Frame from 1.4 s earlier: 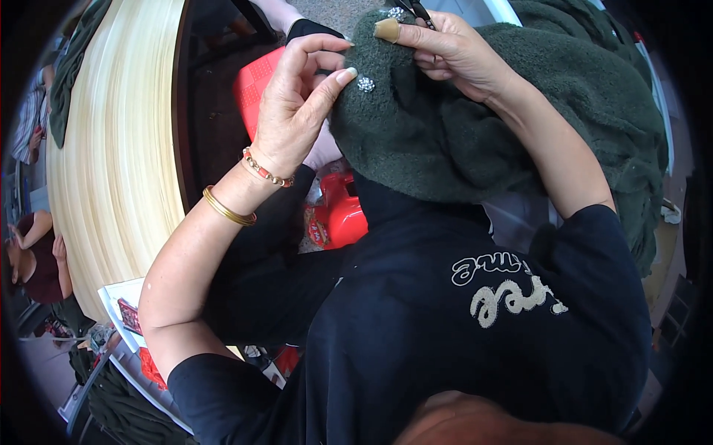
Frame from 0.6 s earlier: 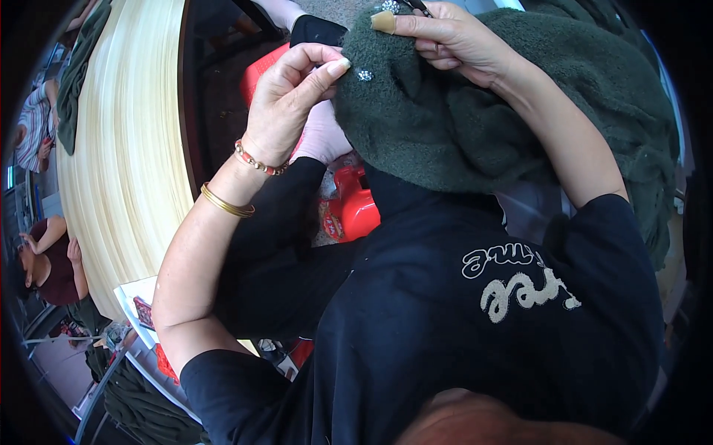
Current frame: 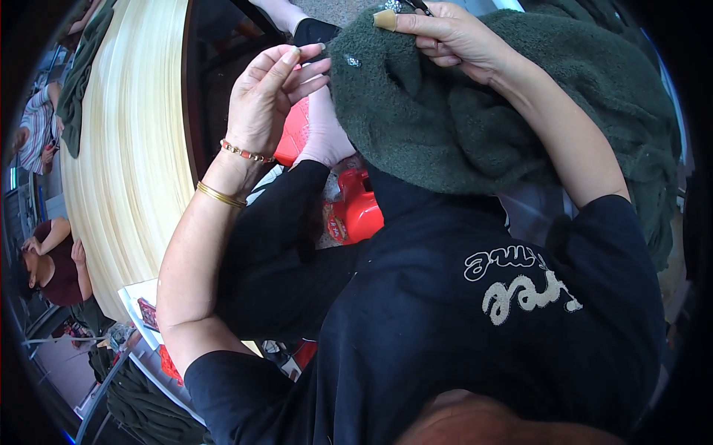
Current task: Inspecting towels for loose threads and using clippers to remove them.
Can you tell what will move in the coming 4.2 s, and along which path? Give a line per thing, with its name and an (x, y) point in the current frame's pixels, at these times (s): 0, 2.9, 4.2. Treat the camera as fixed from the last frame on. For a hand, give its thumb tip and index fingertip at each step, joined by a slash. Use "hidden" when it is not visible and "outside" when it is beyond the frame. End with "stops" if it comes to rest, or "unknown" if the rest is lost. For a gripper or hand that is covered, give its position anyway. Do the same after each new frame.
black thread clippers: (417, 7) (655, 96) outside
dark green fuzzy garment with jeweled buttons: (468, 117) (130, 100) (121, 168)
right hand: (382, 14)/(406, 28) (622, 102)/(565, 38) (437, 4)/(421, 4)

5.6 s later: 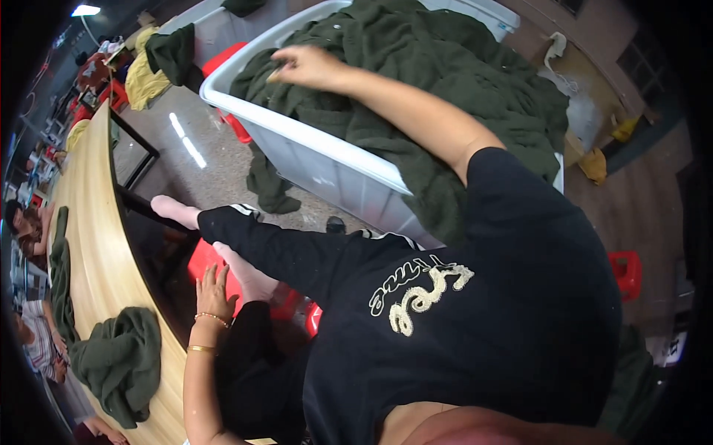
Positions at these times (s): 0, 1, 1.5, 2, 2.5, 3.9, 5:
black thread clippers: (283, 63) hidden hidden hidden hidden (315, 76) (203, 249)
dark green fuzzy garment with jeweled buttons: hidden (395, 96) (293, 158) (172, 263) (229, 259) (301, 171) (230, 283)
left hand: (235, 300)/(225, 266) (237, 298)/(225, 265) (220, 262)/(181, 227) (114, 271)/(123, 249) (172, 273)/(180, 264) (288, 142)/(268, 122) (177, 295)/(166, 285)
right hand: (275, 78)/(278, 56) outside unknown

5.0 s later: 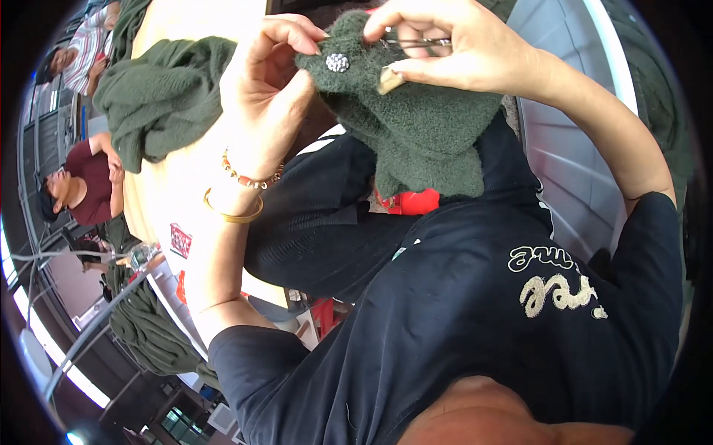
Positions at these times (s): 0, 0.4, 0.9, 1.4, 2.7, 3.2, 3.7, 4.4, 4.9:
black thread clippers: (414, 42) (404, 27) (412, 13) outside (396, 26) (382, 35) (388, 26) (385, 31) (383, 32)
dark green fuzzy garment with jeweled buttons: (418, 117) (411, 103) (428, 93) (430, 104) (430, 108) (423, 115) stops
left hand: (316, 68)/(312, 47) (316, 73)/(278, 70) (308, 71)/(309, 52) (367, 62)/(358, 19) (362, 63)/(354, 26) stops
right hand: (409, 72)/(384, 40) (389, 60)/(369, 11) (408, 22)/outside (422, 58)/outside (416, 40)/(390, 13) (417, 46)/(394, 21) (411, 32)/(389, 13) (411, 39)/(382, 19) (409, 44)/(387, 25)

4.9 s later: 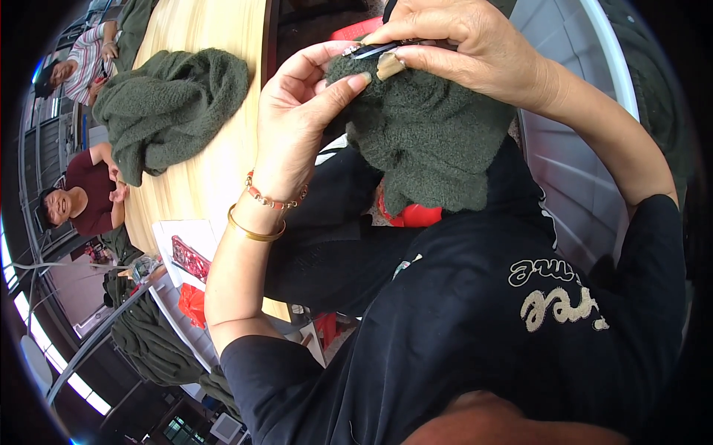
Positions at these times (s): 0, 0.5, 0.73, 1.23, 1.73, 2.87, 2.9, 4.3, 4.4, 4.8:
black thread clippers: (381, 48) (384, 55) (383, 54) (387, 36) (387, 35) hidden hidden outside (389, 1) (393, 6)
dark green fuzzy garment with jeweled buttons: (426, 130) (429, 132) (430, 133) (430, 128) (428, 128) (433, 122) (435, 122) (432, 107) (431, 108) (435, 113)
left hand: (364, 80)/(354, 45) (369, 82)/(358, 46) (367, 84)/(357, 45) (332, 71)/(344, 77) (361, 88)/(370, 87) (343, 91)/(371, 67) (345, 85)/(370, 72) (323, 45)/(357, 1) (324, 32)/outside (355, 32)/(376, 10)
right hand: (408, 59)/(385, 41) (406, 62)/(386, 45) (407, 63)/(387, 45) (413, 40)/(384, 34) (414, 37)/(386, 28) (405, 7)/(386, 6) (404, 8)/(386, 7) (418, 6)/outside (416, 12)/outside (416, 18)/(390, 1)

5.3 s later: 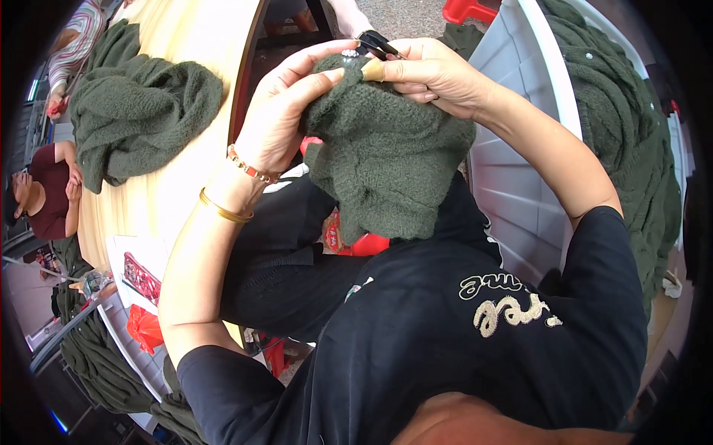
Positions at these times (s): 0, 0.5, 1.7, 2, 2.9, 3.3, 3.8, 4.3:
black thread clippers: (380, 46) (366, 39) (366, 40) (387, 36) (399, 23) hidden hidden hidden
dark green fuzzy garment with jeweled buttons: (390, 147) (388, 147) (390, 144) (389, 140) (398, 137) (433, 139) (408, 128) (186, 16)
left hand: (339, 72)/(353, 47) (331, 67)/(338, 54) (335, 62)/(346, 51) (315, 71)/(341, 39) (307, 52)/(343, 35) (358, 142)/(322, 87) (335, 81)/(341, 52) (43, 96)/(55, 110)
right hand: (377, 68)/(368, 73) (385, 55)/(359, 36) (379, 50)/(360, 47) (381, 62)/(372, 59) (379, 37)/(384, 47) outside (412, 65)/(398, 60) outside

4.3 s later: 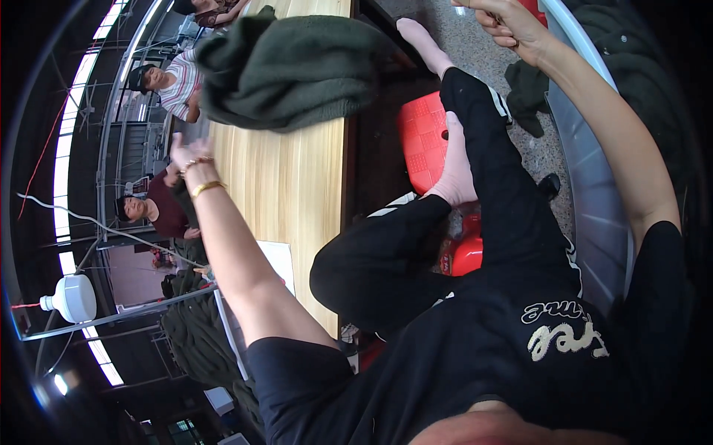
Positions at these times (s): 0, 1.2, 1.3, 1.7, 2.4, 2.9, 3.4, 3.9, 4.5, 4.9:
black thread clippers: hidden (479, 11) outside hidden hidden hidden (565, 80) (558, 192) hidden hidden
dark green fuzzy garment with jeweled buttons: (292, 72) (318, 102) (289, 117) (276, 123) stops
dark green fuzzy garment with jeweled buttons: hidden hidden hidden hidden hidden hidden hidden (652, 149) (639, 106) (608, 140)
left hand: (176, 129)/(188, 139) (512, 146)/(492, 103) (272, 93)/(256, 83) (359, 118)/(382, 102) (450, 128)/(505, 133) (450, 123)/(500, 126) (464, 138)/(507, 133) (408, 38)/(432, 19) (497, 129)/(514, 111) (410, 205)/(436, 207)
right hand: (464, 1)/(459, 7) (471, 19)/(476, 19) (468, 6)/(473, 9) unknown

